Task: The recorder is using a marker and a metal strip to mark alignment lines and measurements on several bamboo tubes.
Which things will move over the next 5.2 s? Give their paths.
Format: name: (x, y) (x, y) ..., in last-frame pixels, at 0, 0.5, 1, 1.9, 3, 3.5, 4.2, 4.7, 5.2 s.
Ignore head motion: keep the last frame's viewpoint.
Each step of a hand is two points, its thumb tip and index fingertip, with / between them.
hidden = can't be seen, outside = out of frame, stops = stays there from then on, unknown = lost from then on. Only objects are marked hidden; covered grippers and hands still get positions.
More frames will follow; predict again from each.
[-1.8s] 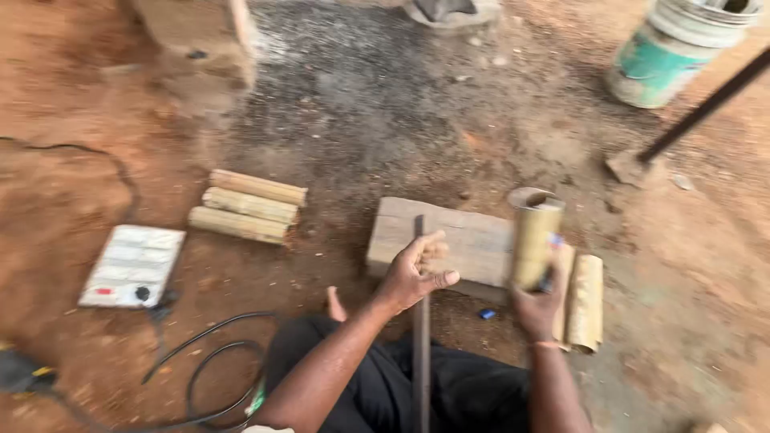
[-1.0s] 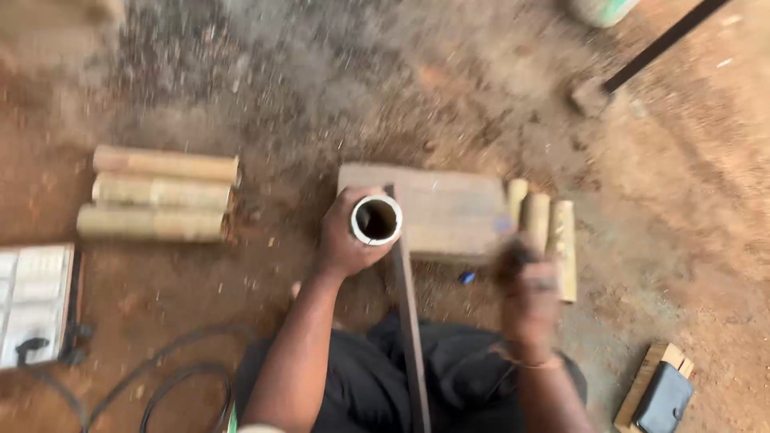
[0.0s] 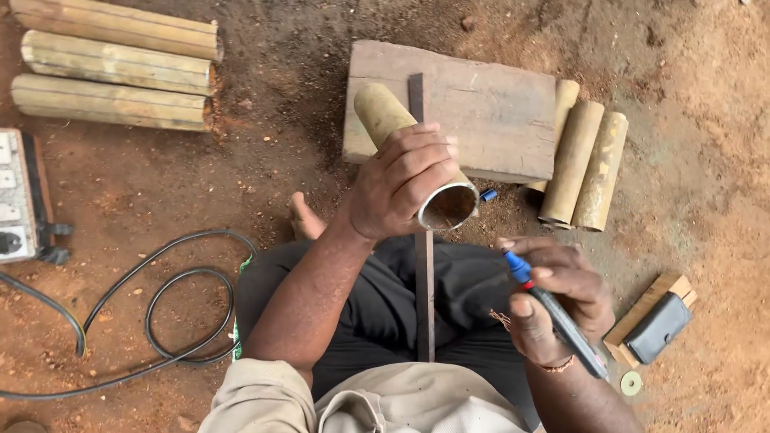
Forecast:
bamboo tube: (411, 153) (398, 167) (396, 154) (412, 181) (418, 182) (402, 152) (420, 155) (431, 131) (418, 123)
black marker with blue tip: (555, 314) (609, 324) (640, 353) (474, 308) (463, 297) (495, 273) (506, 274) (472, 290) (460, 204)
left hand: (474, 213)/(454, 169) (438, 187)/(404, 133) (433, 164)/(400, 122) (462, 216)/(434, 176) (464, 212)/(436, 168) (445, 170)/(410, 121) (448, 176)/(426, 125) (453, 156)/(419, 96) (449, 138)/(398, 70)
right hand: (516, 305)/(545, 277) (591, 309)/(603, 273) (632, 349)/(624, 295) (440, 265)/(458, 271) (431, 262)/(449, 265) (465, 262)/(475, 232) (482, 263)/(495, 224) (450, 288)/(455, 238) (434, 169)/(456, 169)

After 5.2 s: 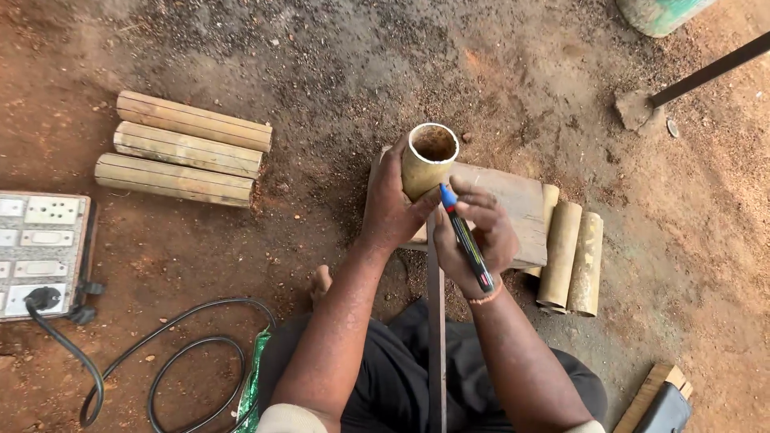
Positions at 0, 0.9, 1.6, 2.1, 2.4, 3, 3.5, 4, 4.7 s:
bamboo tube: (423, 176) (415, 173) (406, 182) stops
black marker with blue tip: (466, 237) (464, 222) (460, 214) (460, 211) (459, 211) (478, 212) (465, 211) stops
left hand: (450, 188)/(408, 134) (443, 189)/(400, 135) (429, 188)/(407, 136) (430, 187)/(407, 135) (430, 189)/(404, 135) (418, 191)/(405, 140) (414, 187)/(398, 136) (416, 186)/(400, 137) (424, 181)/(400, 133)
right hand: (442, 208)/(461, 207) (430, 196)/(452, 195) (432, 190)/(455, 186) (428, 187)/(453, 183) (427, 186)/(452, 182) (447, 190)/(471, 184) (430, 190)/(454, 184) (433, 187)/(455, 181) (437, 186)/(458, 183)

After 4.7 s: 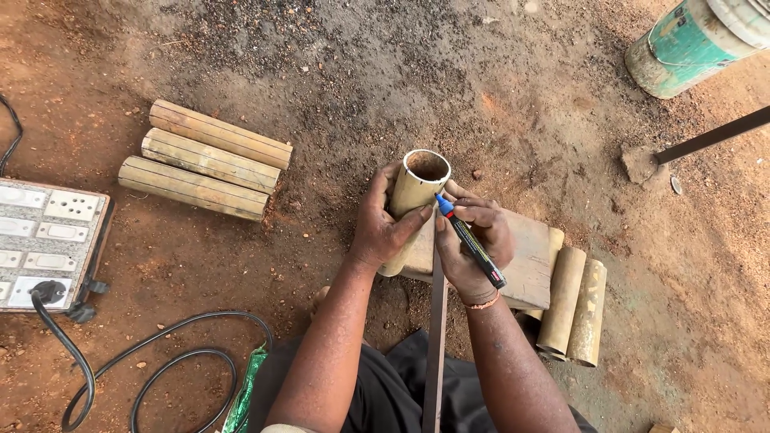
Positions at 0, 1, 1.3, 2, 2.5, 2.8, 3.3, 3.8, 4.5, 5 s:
left hand: (429, 208)/(409, 162) (437, 211)/(404, 167) (439, 205)/(397, 165) (430, 220)/(412, 175) (433, 220)/(408, 175) (423, 219)/(404, 176) (421, 219)/(405, 174) (428, 209)/(388, 172) (419, 208)/(407, 175) (421, 209)/(411, 172)
right hand: (441, 214)/(461, 212) (431, 209)/(455, 208) (446, 215)/(470, 211) (431, 213)/(454, 208) (429, 212)/(451, 206) (435, 210)/(460, 206) (426, 213)/(448, 210) (433, 217)/(453, 211) (428, 211)/(452, 208) (427, 209)/(449, 202)

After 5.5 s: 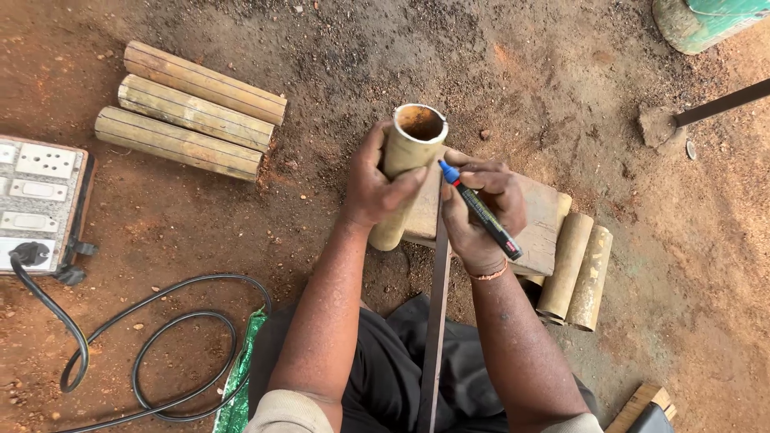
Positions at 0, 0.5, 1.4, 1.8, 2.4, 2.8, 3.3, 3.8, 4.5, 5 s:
black marker with blue tip: (479, 210) (469, 221) (459, 213) (457, 210) (458, 210) (456, 207) (454, 207) (469, 208) (459, 206) (477, 253)
left hand: (426, 170)/(412, 129) (401, 171)/(405, 118) (432, 171)/(420, 131) (430, 172)/(419, 129) (438, 172)/(418, 123) (421, 173)/(412, 124) (425, 172)/(414, 125) (425, 174)/(414, 122) (427, 172)/(415, 124) (404, 167)/(407, 112)
right hand: (450, 181)/(472, 181) (439, 189)/(461, 189) (426, 181)/(451, 182) (424, 180)/(448, 180) (427, 181)/(447, 180) (425, 178)/(450, 177) (420, 177)/(446, 178) (435, 180)/(453, 181) (427, 175)/(447, 176) (460, 237)/(469, 223)

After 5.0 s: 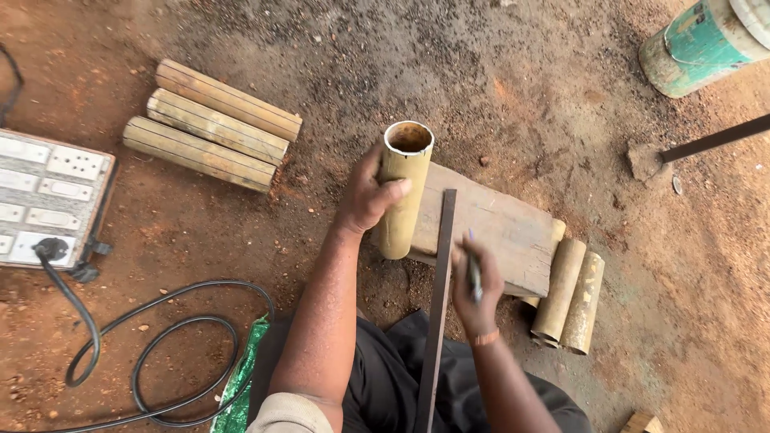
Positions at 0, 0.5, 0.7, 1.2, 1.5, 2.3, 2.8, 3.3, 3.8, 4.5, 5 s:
bamboo tube: (403, 188) (431, 200) (436, 200) (408, 191) (402, 183) (428, 198) (425, 206) (427, 209) (427, 210) (429, 203) (436, 197)
black marker with blue tip: (473, 269) (436, 329) (434, 333) (452, 330) (468, 308) (430, 285) (468, 290) (464, 288) (464, 287) (469, 282) (479, 214)
long flat metal strip: (437, 310) (435, 308) (433, 308) (450, 305) (466, 309) (397, 203) (398, 229) (405, 237) (418, 254) (429, 240) (414, 217)
left hand: (407, 184)/(410, 135) (444, 222)/(439, 170) (460, 233)/(464, 195) (430, 217)/(419, 171) (420, 196)/(407, 165) (389, 180)/(414, 182) (388, 171)/(417, 177) (392, 174)/(410, 180) (391, 175)/(408, 171) (386, 171)/(419, 169) (403, 176)/(428, 165)
right hand: (457, 254)/(465, 240) (408, 333)/(437, 303) (408, 332)/(437, 306) (426, 320)/(445, 305) (445, 308)/(462, 287) (419, 277)/(426, 250) (440, 285)/(448, 264) (436, 279)/(438, 263) (436, 282)/(441, 265) (433, 278)/(444, 256) (459, 205)/(461, 179)

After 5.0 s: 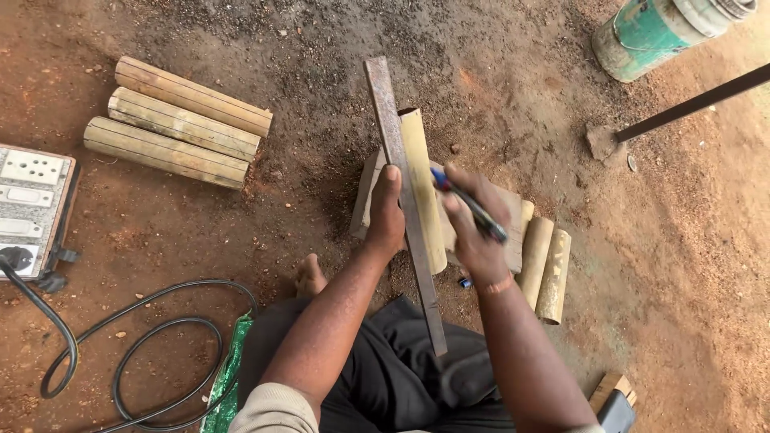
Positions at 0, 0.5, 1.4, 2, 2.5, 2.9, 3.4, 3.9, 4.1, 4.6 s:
bamboo tube: (422, 190) (431, 193) (421, 184) (412, 192) (408, 180) (415, 190) (417, 193) stops
black marker with blue tip: (469, 204) (453, 166) (444, 228) (448, 289) (463, 267) (465, 267) (467, 268) (446, 184) (438, 177) (434, 196)
left hand: (389, 170)/(412, 158) (404, 179)/(418, 160) (390, 172)/(409, 165) (376, 172)/(391, 157) (372, 165)/(406, 165) (373, 164)/(408, 165) (379, 169)/(397, 163) (394, 184)/(418, 167) (395, 184)/(415, 168) (394, 181)/(415, 175)
right hand: (450, 197)/(450, 171) (430, 154)/(438, 137) (425, 220)/(430, 202) (430, 280)/(434, 265) (444, 266)/(442, 246) (447, 256)/(424, 244) (442, 257)/(426, 242) (428, 178)/(440, 161) (419, 169)/(434, 158) (415, 186)/(425, 178)

